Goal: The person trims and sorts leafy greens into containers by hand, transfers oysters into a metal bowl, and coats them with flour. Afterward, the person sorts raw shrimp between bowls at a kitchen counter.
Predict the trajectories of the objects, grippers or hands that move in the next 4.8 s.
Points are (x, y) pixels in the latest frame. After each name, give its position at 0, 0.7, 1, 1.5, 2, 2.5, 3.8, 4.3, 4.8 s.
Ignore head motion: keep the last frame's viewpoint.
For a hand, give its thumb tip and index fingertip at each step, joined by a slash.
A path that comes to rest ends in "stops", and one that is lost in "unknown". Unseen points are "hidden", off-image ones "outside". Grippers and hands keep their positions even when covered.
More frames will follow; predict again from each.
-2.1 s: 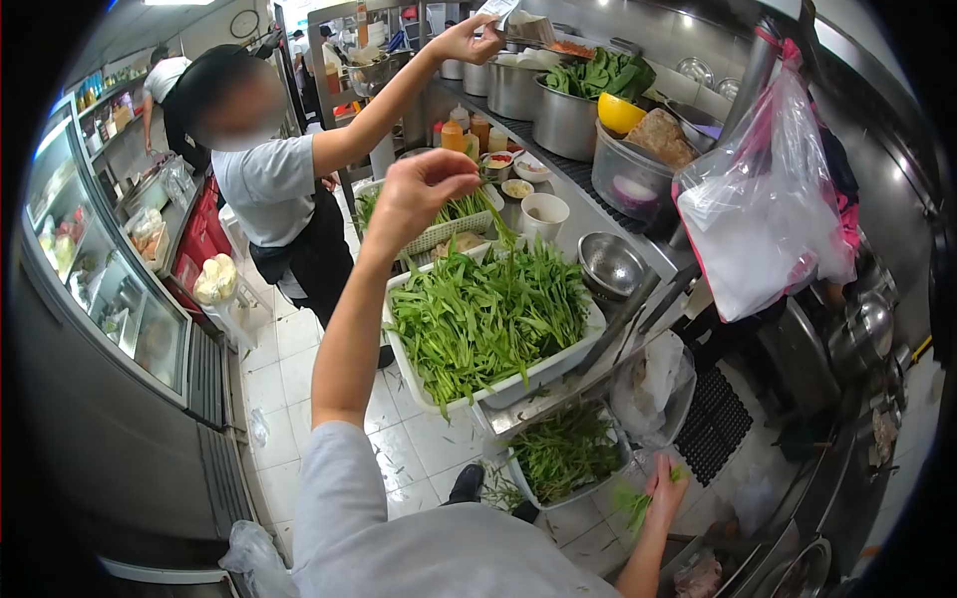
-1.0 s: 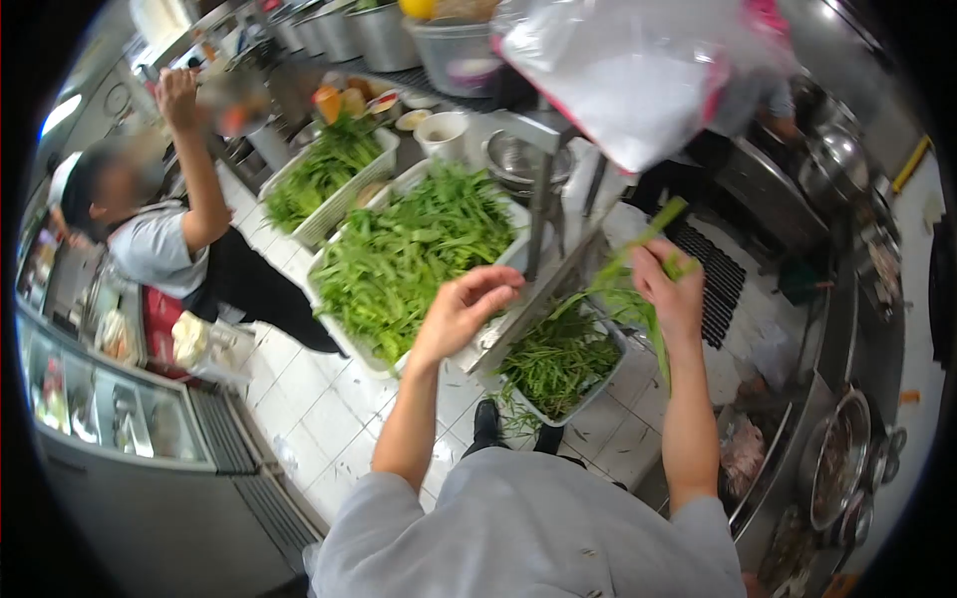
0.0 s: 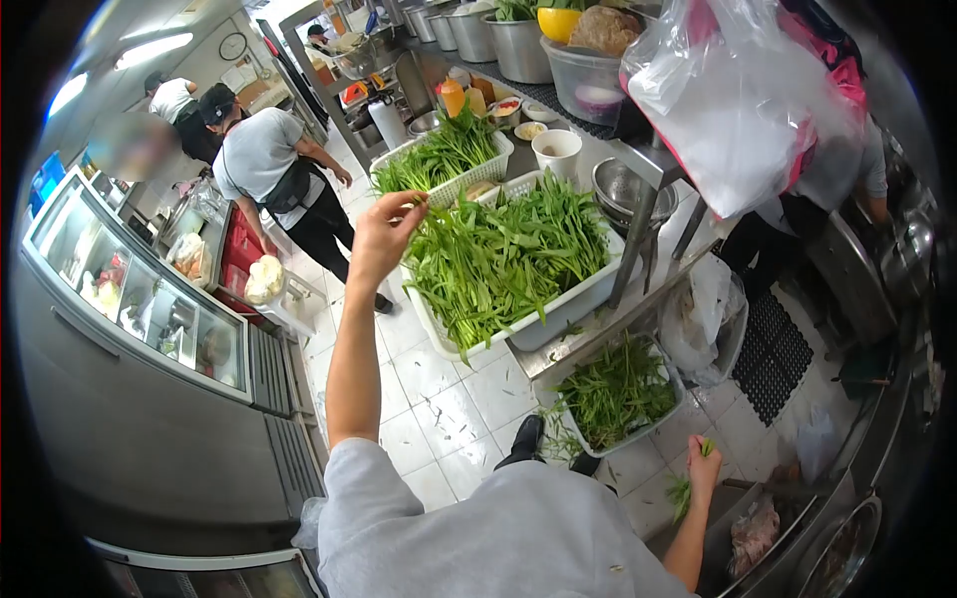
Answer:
bunch of leafy green stalks: (688, 481) (681, 454) (712, 425) (697, 396) (704, 402) (695, 421) (660, 355) (695, 388) (695, 363)
single leafy green stalk: (446, 221) (496, 179) (517, 204) hidden hidden hidden hidden hidden hidden
left hand: (423, 208)/(424, 197) (456, 174)/(460, 164) (485, 182)/(490, 170) (647, 318)/(659, 304) (666, 381)/(673, 381) (540, 280)/(539, 270) (627, 279)/(627, 270) (668, 345)/(669, 331) (675, 318)/(677, 322)
right hand: (693, 441)/(690, 440) (679, 414)/(676, 412) (705, 363)/(705, 351) (683, 360)/(679, 364) (731, 363)/(724, 364) (723, 390)/(715, 382) (643, 316)/(649, 313) (710, 341)/(705, 341) (691, 323)/(693, 318)

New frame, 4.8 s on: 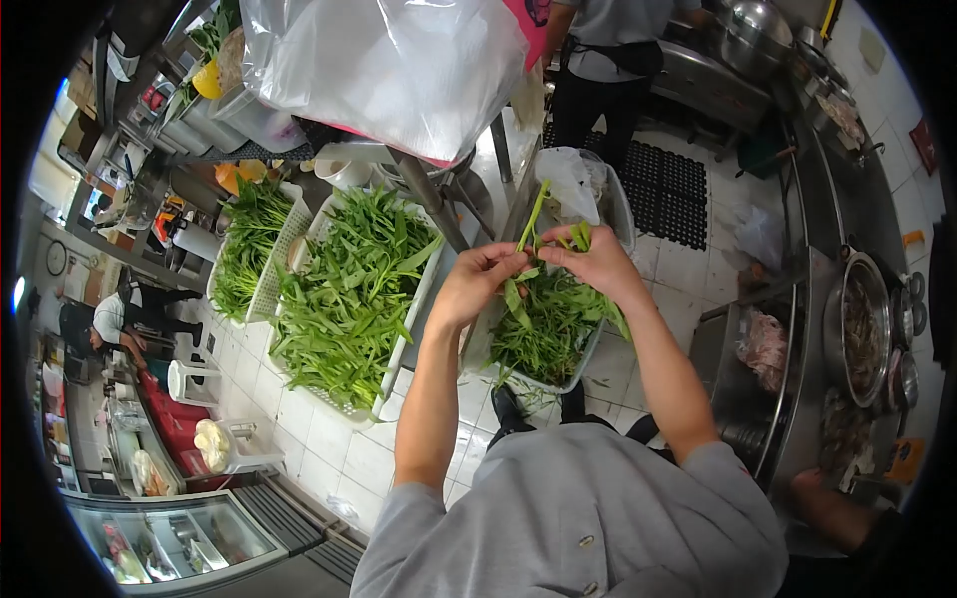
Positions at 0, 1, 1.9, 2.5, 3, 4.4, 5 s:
bunch of leafy green stalks: (576, 284) (584, 337) (581, 297) (528, 316) (619, 337) (634, 294) (636, 299)
left hand: (522, 258)/(531, 258) (366, 300)/(358, 284) (273, 243)/(274, 230) (404, 270)/(408, 261) (402, 271)/(415, 254) (553, 271)/(547, 256) (541, 262)/(541, 251)
right hand: (543, 251)/(545, 242) (534, 309)/(528, 289) (595, 250)/(583, 245) (481, 303)/(470, 269) (621, 304)/(614, 290) (602, 260)/(608, 261) (597, 276)/(604, 277)

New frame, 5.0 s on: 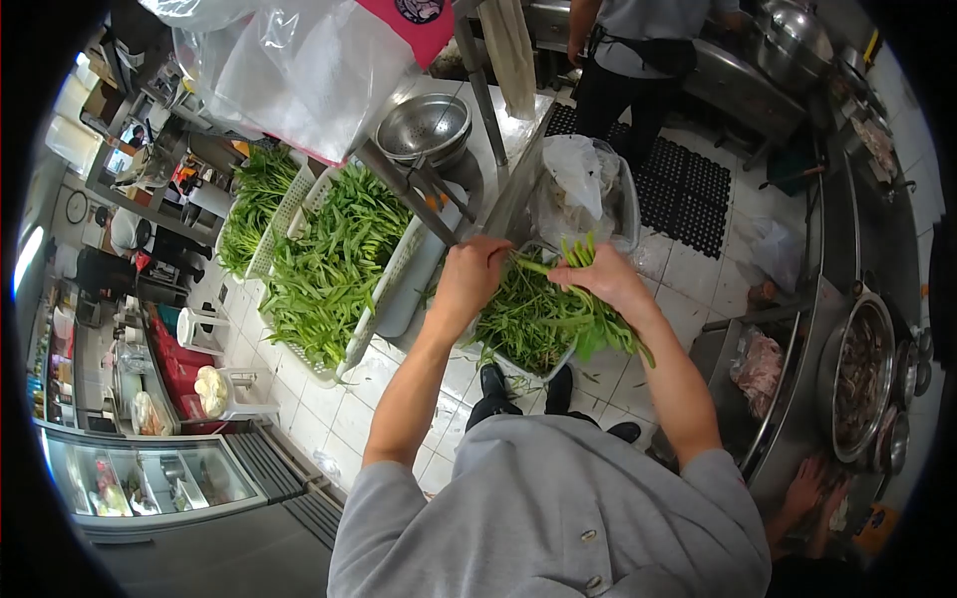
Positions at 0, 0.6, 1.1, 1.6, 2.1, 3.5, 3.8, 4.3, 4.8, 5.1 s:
bunch of leafy green stalks: (594, 302) (545, 321) (329, 435) (227, 462) (211, 323) (246, 236) (254, 235) stops
left hand: (500, 252)/(503, 240) (509, 324)/(511, 310) (350, 468)/(319, 410) (247, 478)/(201, 429) (216, 341)/(211, 330) (227, 257)/(246, 212) (239, 264)/(250, 215) (236, 263)/(242, 220) (222, 248)/(224, 215) (204, 259)/(206, 242)
right hand: (553, 273)/(564, 274) (516, 291)/(518, 287) (284, 451)/(287, 448) (206, 485)/(209, 473) (171, 336)/(171, 333) (243, 209)/(258, 172) (258, 211)/(267, 183) (244, 205)/(259, 172) (225, 189)/(235, 171) (229, 221)/(230, 217)

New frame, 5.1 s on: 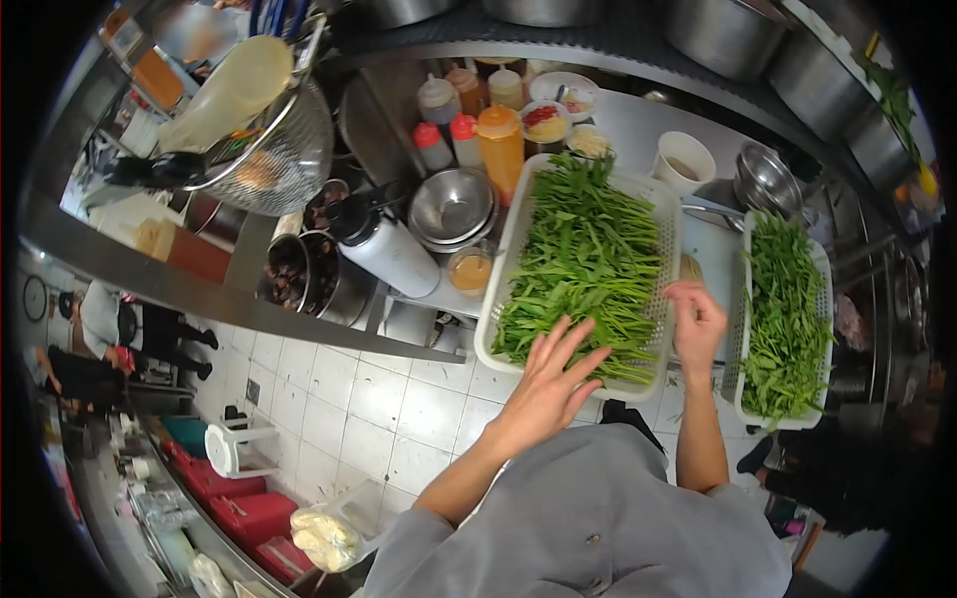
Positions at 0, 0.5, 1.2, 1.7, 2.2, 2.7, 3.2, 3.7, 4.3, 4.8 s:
small steel bowl: (450, 205) (450, 205) (446, 211) (446, 172) (442, 184) (711, 256) (850, 449) (748, 533) (781, 505) (797, 530)
left hand: (595, 388)/(604, 351) (492, 445)/(493, 432) (513, 506)/(516, 505) (509, 498)/(513, 495) (505, 502)/(510, 496) (516, 479)/(525, 472) (621, 451)/(612, 447) (766, 493)/(751, 490) (791, 492)/(788, 489) (804, 519)/(801, 516)
right hand: (670, 294)/(670, 287) (497, 220)/(473, 216) (466, 196)/(470, 188) (480, 167)/(476, 178) (468, 184)/(468, 185) (751, 315)/(758, 306) (831, 480)/(831, 478) (737, 543)/(736, 544) unknown

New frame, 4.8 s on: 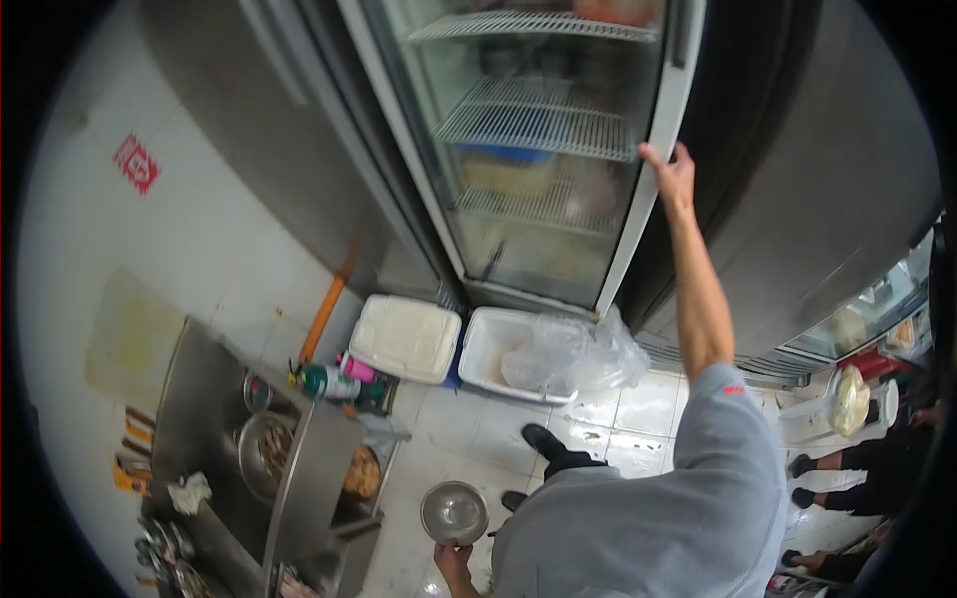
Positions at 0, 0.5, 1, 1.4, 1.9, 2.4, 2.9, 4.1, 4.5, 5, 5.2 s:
small steel bowl: (453, 513) (417, 318) (277, 369) (270, 363) (282, 362) (351, 479) (420, 560) outside outside hidden hidden
glass refrigerator door: (531, 149) (310, 177) (280, 248) (279, 241) (266, 210) (263, 208) (535, 158) hidden hidden hidden hidden
plastic-wrapped pack of meat: (592, 194) (592, 194) (587, 186) (556, 223) (595, 196) (602, 191) hidden hidden hidden hidden hidden
left hand: (452, 539)/(449, 533) (427, 372)/(425, 363) (292, 411)/(302, 398) (285, 398)/(298, 384) (299, 406)/(305, 388) (403, 409)/(406, 399) (439, 582)/(441, 583) outside unknown
right hand: (642, 148)/(657, 145) (582, 217)/(595, 195) (579, 190)/(591, 168) (557, 257)/(569, 245) (586, 202)/(591, 186) (558, 389)/(546, 363) (589, 326)/(600, 313) unknown

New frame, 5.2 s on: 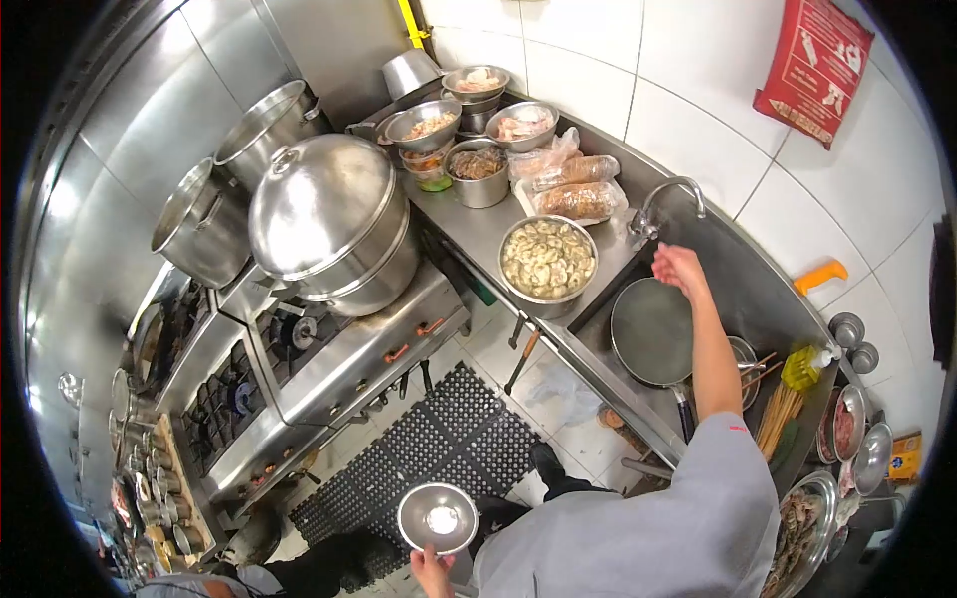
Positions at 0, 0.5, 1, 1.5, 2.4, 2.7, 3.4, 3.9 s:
small steel bowl: (437, 519) (400, 453) (433, 378) (499, 351) (491, 351) (491, 349) (499, 348) (495, 356)
handful of shucked oysters: hidden hidden (530, 255) (540, 228) (492, 357) (492, 354) (498, 354) (490, 361)
left hand: (430, 548)/(431, 548) (382, 472)/(383, 477) (403, 391)/(404, 396) (465, 364)/(469, 367) (458, 366)/(458, 368) (458, 365)/(456, 366) (462, 361)/(461, 362) (463, 376)/(460, 376)
right hand: (658, 243)/(655, 258) (679, 324)/(690, 316) (545, 277)/(517, 246) (531, 250)/(526, 236) (550, 242)/(544, 232) (554, 278)/(531, 250) (515, 329)/(506, 314) (570, 257)/(559, 248)

